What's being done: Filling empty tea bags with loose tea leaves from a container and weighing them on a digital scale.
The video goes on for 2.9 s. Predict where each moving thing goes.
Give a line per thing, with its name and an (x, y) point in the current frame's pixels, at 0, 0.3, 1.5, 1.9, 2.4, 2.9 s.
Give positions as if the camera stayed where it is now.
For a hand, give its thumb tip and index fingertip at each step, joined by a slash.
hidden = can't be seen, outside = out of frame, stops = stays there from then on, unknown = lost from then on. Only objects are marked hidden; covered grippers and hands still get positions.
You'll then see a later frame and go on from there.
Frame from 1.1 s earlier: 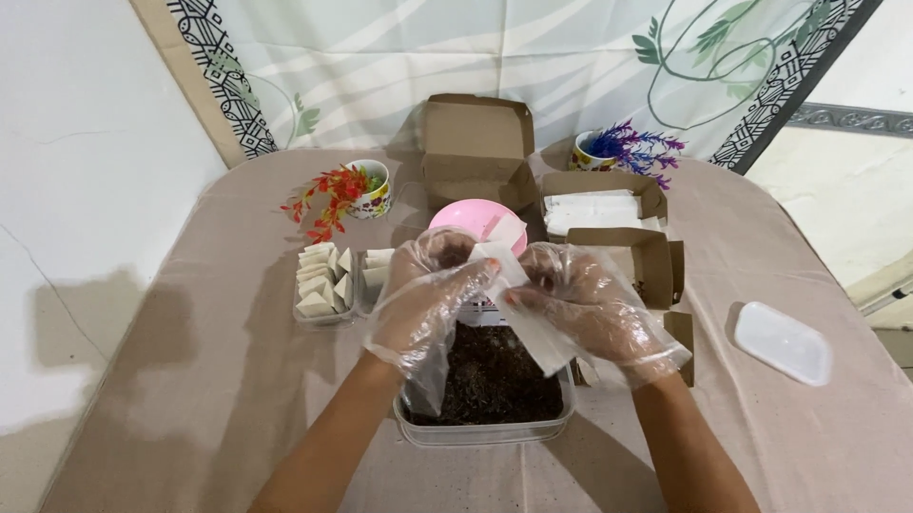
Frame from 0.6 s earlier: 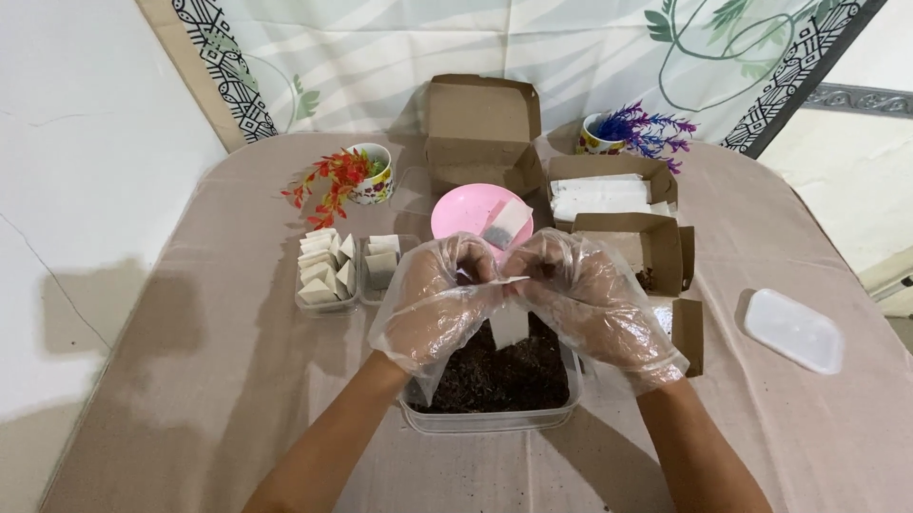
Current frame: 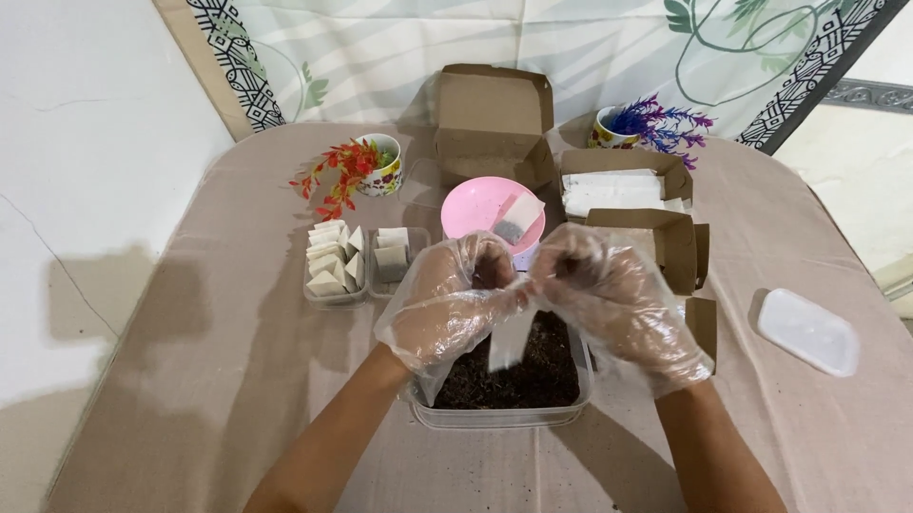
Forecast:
empty white tea bag: (512, 328) (525, 325) (501, 299) (474, 273) (485, 274) (522, 254)
left hand: (533, 294)/(520, 280) (532, 289)/(524, 280) (506, 245)/(497, 249) (448, 206)/(444, 209) (462, 212)/(461, 211) (438, 233)/(472, 229)
right hand: (521, 291)/(517, 284) (533, 270)/(537, 246) (502, 293)/(500, 288) (536, 269)/(521, 264) (492, 297)/(486, 288) (525, 260)/(529, 261)

